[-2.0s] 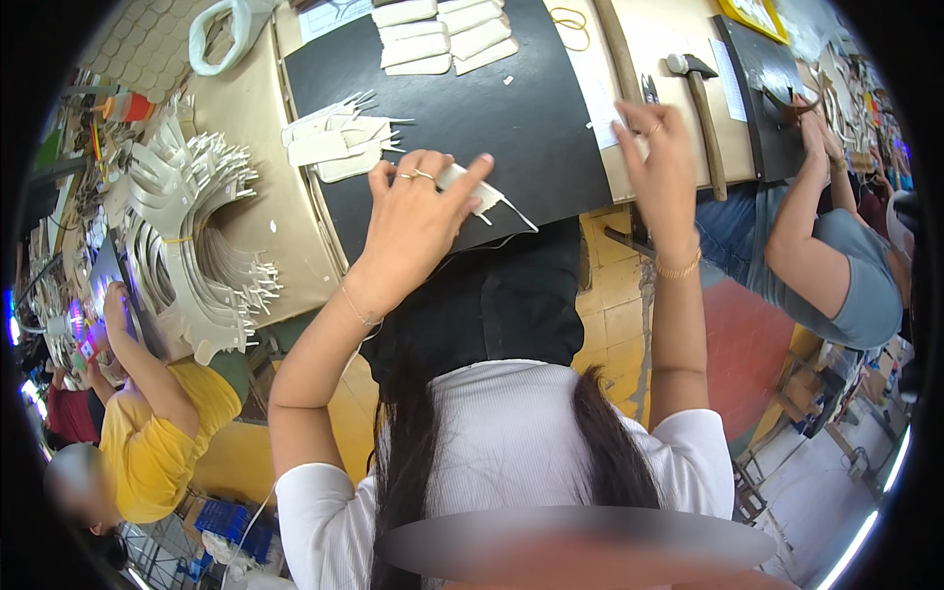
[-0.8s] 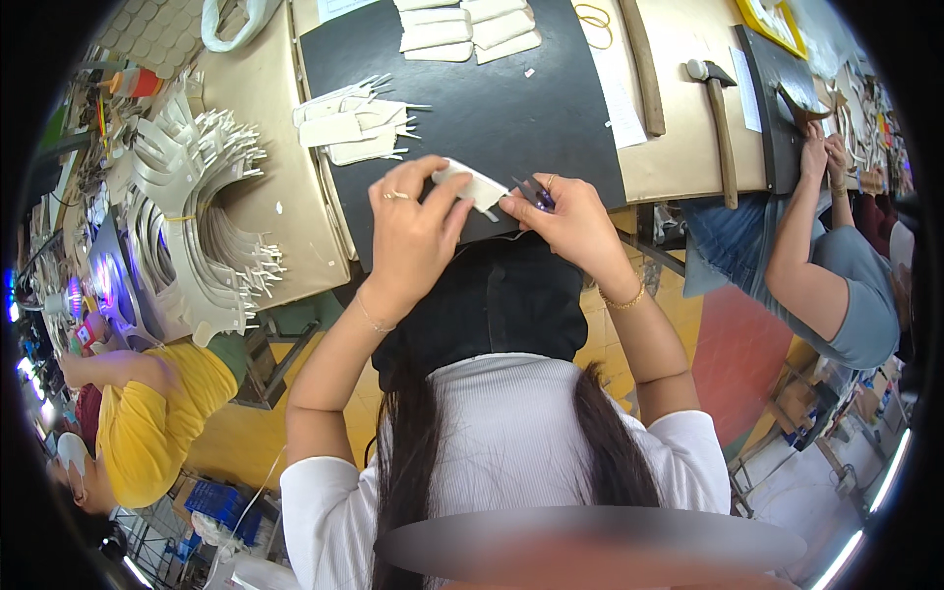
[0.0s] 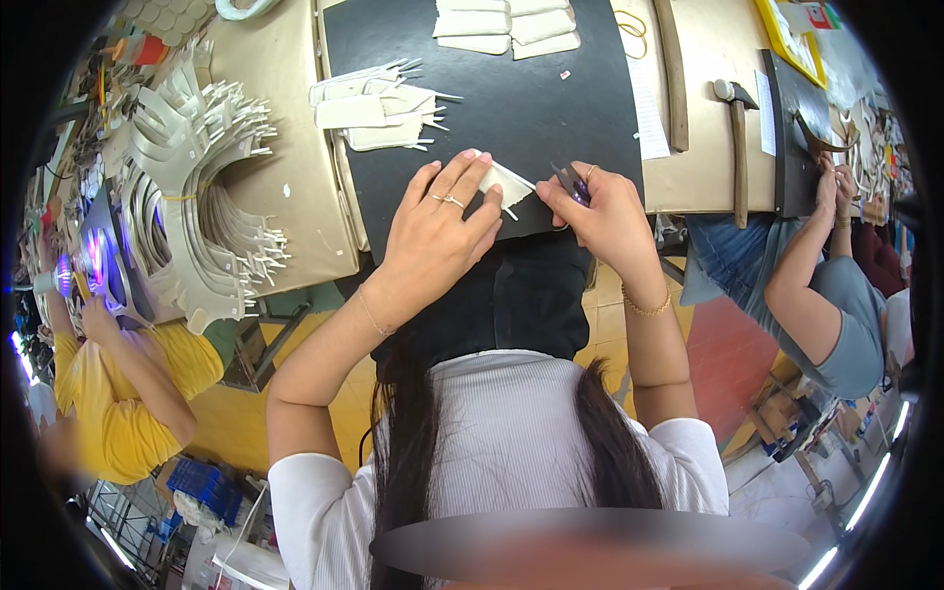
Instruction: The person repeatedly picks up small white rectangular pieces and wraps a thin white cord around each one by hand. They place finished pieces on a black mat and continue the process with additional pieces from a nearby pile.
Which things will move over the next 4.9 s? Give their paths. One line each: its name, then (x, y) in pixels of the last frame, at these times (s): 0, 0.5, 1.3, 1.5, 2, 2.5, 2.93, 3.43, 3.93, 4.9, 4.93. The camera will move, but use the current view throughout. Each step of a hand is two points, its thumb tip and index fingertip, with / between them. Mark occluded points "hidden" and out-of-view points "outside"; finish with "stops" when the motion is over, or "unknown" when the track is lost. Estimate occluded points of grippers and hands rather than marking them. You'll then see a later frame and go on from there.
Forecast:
purple-handled thread snips: (571, 183) (561, 196) (587, 192) (580, 220) (564, 217) (567, 207) (602, 185) (632, 169) (656, 157) (531, 164) (527, 165)
long thin white cord: (531, 186) (535, 195) (546, 191) (550, 196) (540, 205) (541, 208) (502, 241) (550, 238) (544, 226) (544, 242) (544, 242)
white rectangular piece: (500, 181) (502, 182) (498, 183) (491, 190) (495, 214) (492, 228) (353, 110) hidden hidden (358, 119) (358, 119)
white rectangular piece: (474, 44) (474, 44) (474, 44) (474, 44) (474, 44) (474, 44) (474, 44) (478, 37) (483, 31) (509, 196) (508, 196)
left hand: (487, 223)/(495, 191) (491, 224)/(502, 184) (489, 196)/(498, 163) (488, 197)/(481, 170) (494, 219)/(490, 209) (498, 229)/(495, 219) (373, 106)/(356, 86) (468, 40)/(466, 17) (495, 33)/(477, 29) (495, 237)/(498, 203) (495, 237)/(499, 203)
right hand: (537, 184)/(560, 203) (536, 191)/(559, 200) (565, 189)/(588, 156) (558, 223)/(580, 201) (551, 220)/(571, 206) (551, 207)/(568, 207) (564, 192)/(583, 164) (596, 179)/(609, 157) (621, 151)/(619, 149) (503, 179)/(514, 182) (501, 180)/(512, 184)

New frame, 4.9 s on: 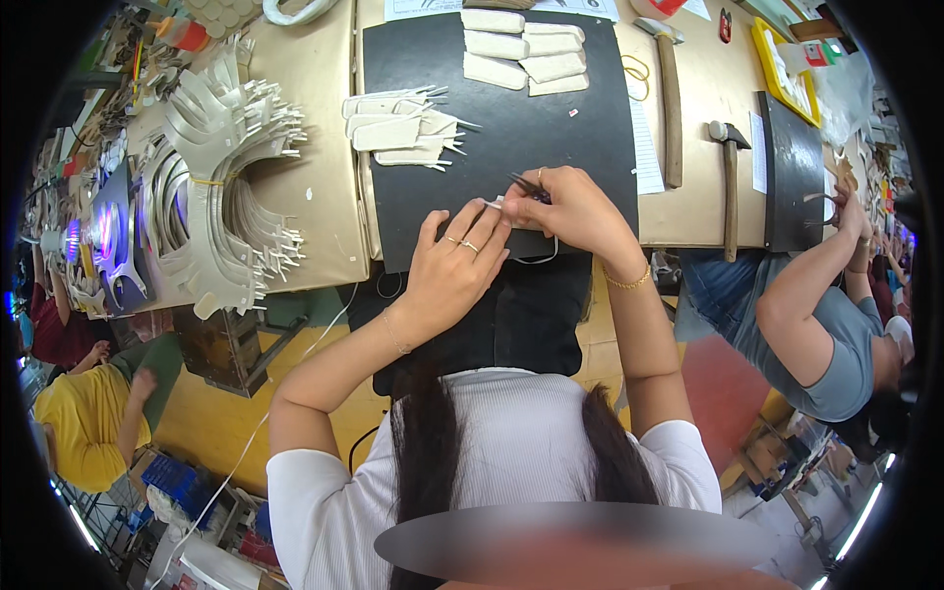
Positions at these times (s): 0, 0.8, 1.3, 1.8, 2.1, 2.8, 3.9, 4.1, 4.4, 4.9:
purple-handled thread snips: (533, 187) (533, 179) (586, 193) (583, 213) hidden hidden hidden hidden hidden hidden
long thin white cord: (543, 260) (545, 254) (552, 254) (549, 256) (539, 266) (513, 260) (521, 265) (522, 263) (522, 226) (518, 266)
white rectangular piece: (513, 215) (520, 211) (522, 210) (524, 211) (534, 221) (527, 225) (528, 216) (529, 219) (509, 199) (515, 203)
left hand: (498, 254)/(504, 222) (497, 249)/(505, 219) (497, 248)/(504, 218) (499, 230)/(544, 204) (512, 230)/(541, 206) (509, 214)/(531, 192) (513, 217)/(519, 185) (508, 217)/(524, 187) (494, 212)/(505, 181) (503, 214)/(503, 180)
right hand: (508, 200)/(518, 205) (517, 188)/(536, 199) (555, 202)/(577, 208) (560, 206)/(571, 205) (568, 239)/(560, 217) (570, 229)/(552, 195) (558, 244)/(537, 205) (558, 241)/(535, 203) (538, 220)/(526, 189) (561, 245)/(542, 219)

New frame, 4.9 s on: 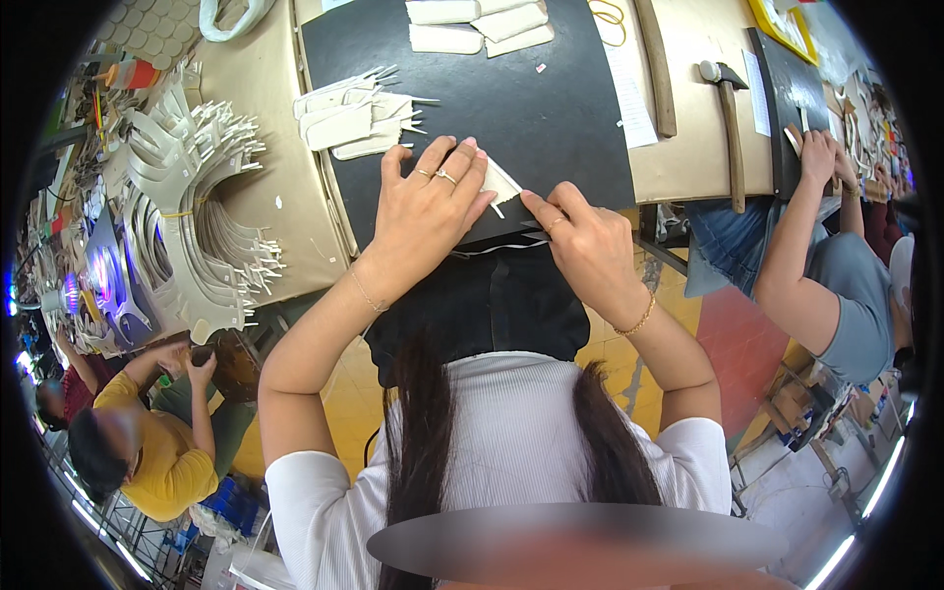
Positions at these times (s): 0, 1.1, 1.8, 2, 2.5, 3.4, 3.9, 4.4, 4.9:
purple-handled thread snips: hidden (554, 210) (557, 192) (601, 200) (628, 218) (687, 261) (690, 241) (576, 168) hidden
long thin white cord: (509, 246) (522, 202) (534, 250) (377, 298) (376, 296) (525, 241) (583, 267) (535, 230) (532, 229)
white rectangular piece: (496, 180) (470, 187) (455, 201) (343, 130) (351, 127) (338, 134) stops
white rectangular piece: (445, 40) (445, 40) (445, 40) (445, 40) (445, 40) (467, 76) (510, 179) (497, 179) (502, 183)
white rectangular piece: (443, 12) (443, 12) (443, 12) (443, 12) (443, 12) (449, 48) (463, 85) stops
left hand: (484, 194)/(478, 157) (476, 196)/(470, 167) (455, 204)/(452, 180) (360, 135)/(341, 110) (372, 120)/(355, 80) (469, 109)/(468, 90) (512, 236)/(515, 189) (499, 244)/(488, 195) (497, 239)/(485, 195)
right hand: (551, 219)/(526, 194) (544, 219)/(556, 199) (533, 190)/(542, 176) (561, 186)/(571, 171) (540, 207)/(551, 190) (655, 281)/(658, 281) (740, 233)/(660, 219) (525, 178)/(522, 168) (484, 165)/(498, 168)

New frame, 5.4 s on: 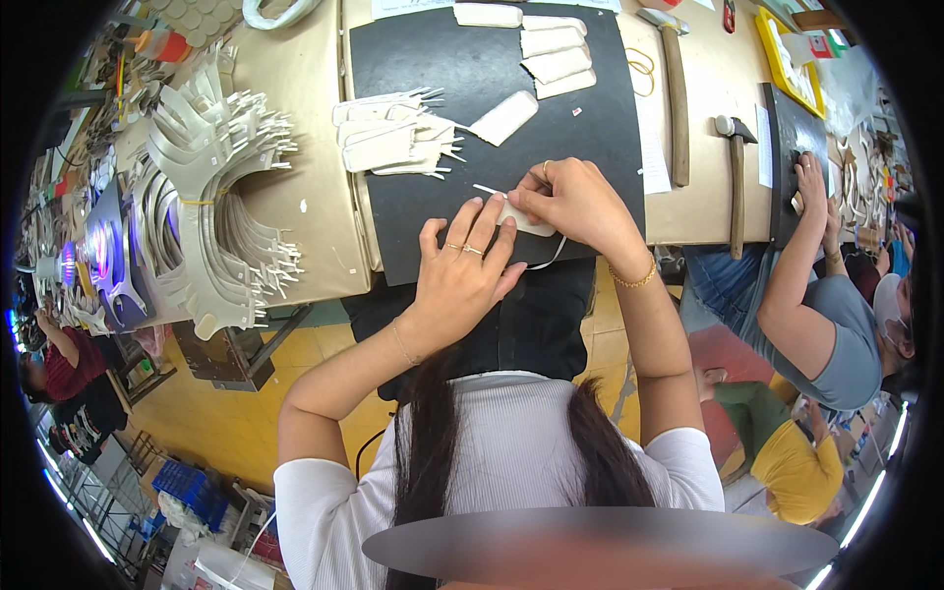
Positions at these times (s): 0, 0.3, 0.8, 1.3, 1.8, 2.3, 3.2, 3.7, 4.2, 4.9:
long thin white cord: (549, 261) (550, 260) (548, 262) (546, 281) (545, 278) (544, 294) (516, 286) (513, 313) (508, 306) (532, 351)
left hand: (512, 268)/(508, 225) (511, 268)/(506, 226) (509, 267)/(506, 224) (509, 264)/(504, 221) (506, 239)/(544, 211) (510, 233)/(547, 209) (515, 224)/(521, 194) (518, 222)/(517, 193) (502, 215)/(518, 183) (492, 213)/(506, 184)
right hand: (515, 195)/(525, 200) (515, 197)/(528, 204) (527, 199)/(541, 204) (560, 213)/(575, 218) (560, 209)/(571, 207) (577, 256)/(563, 225) (551, 204)/(552, 190) (552, 241)/(539, 205) (539, 234)/(528, 200) (572, 266)/(552, 232)

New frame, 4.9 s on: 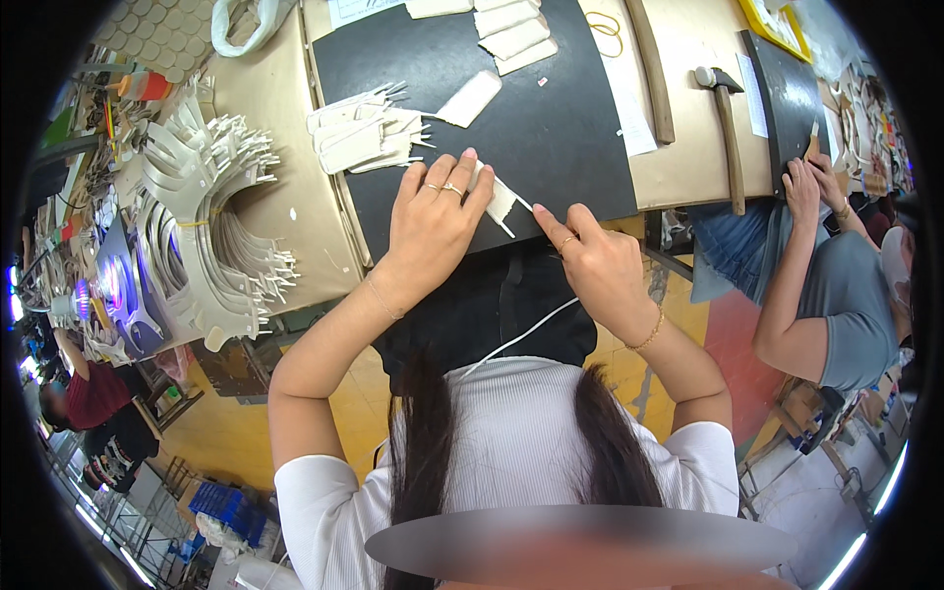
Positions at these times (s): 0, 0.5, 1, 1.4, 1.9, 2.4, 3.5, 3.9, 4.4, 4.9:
purple-handled thread snips: hidden hidden (595, 230) (544, 230) (556, 211) (674, 185) (631, 208) (592, 210) (645, 202) (654, 205)
long thin white cord: (531, 330) (531, 341) (526, 261) (514, 262) (503, 256) (544, 187) (553, 186) (554, 199) (523, 262) (588, 226)
white rectangular piece: (493, 192) (488, 186) (482, 191) (479, 212) (467, 211) (374, 154) stops
white rectangular piece: (469, 99) (469, 99) (469, 99) (469, 99) (469, 99) (469, 99) (469, 99) (469, 99) (474, 92) (519, 170)
left hand: (476, 197)/(486, 166) (486, 223)/(505, 186) (476, 205)/(489, 170) (479, 214)/(481, 192) (462, 214)/(458, 188) (536, 252)/(522, 165) (559, 215)/(557, 213) (549, 216)/(543, 212) (512, 125)/(497, 104) (531, 200)/(531, 162)
right hand: (565, 240)/(538, 207) (564, 246)/(541, 208) (566, 229)/(592, 204) (533, 237)/(543, 215) (537, 204)/(544, 183) (662, 108)/(649, 88) (599, 172)/(583, 145) (550, 203)/(539, 194) (609, 175)/(618, 173) (619, 179)/(610, 165)

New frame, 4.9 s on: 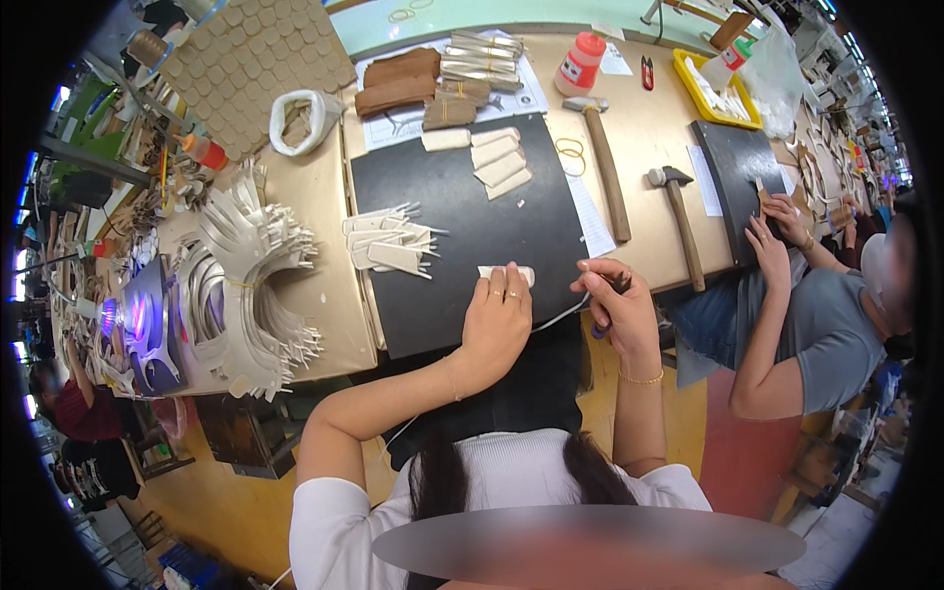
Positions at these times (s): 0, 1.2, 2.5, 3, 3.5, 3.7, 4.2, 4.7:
purple-handled thread snips: (614, 292) hidden hidden hidden (563, 290) hidden hidden hidden
long thin white cord: (561, 316) (531, 333) (512, 345) (517, 373) (522, 357) (520, 355) (512, 371) (514, 368)
white rectangular piece: (506, 276) (502, 297) (514, 297) (519, 296) (519, 295) (520, 296) (520, 295) (507, 297)
left hand: (517, 300)/(516, 269) (508, 344)/(503, 310) (496, 317)/(517, 292) (506, 310)/(521, 285) (507, 309)/(521, 286) (508, 309)/(522, 285) (508, 307)/(522, 284) (497, 301)/(491, 274)
right hand: (582, 274)/(576, 265) (499, 282)/(509, 287) (531, 284)/(545, 285) (549, 313)/(549, 301) (540, 289)/(542, 275) (545, 300)/(540, 285) (554, 321)/(534, 293) (539, 286)/(534, 261)

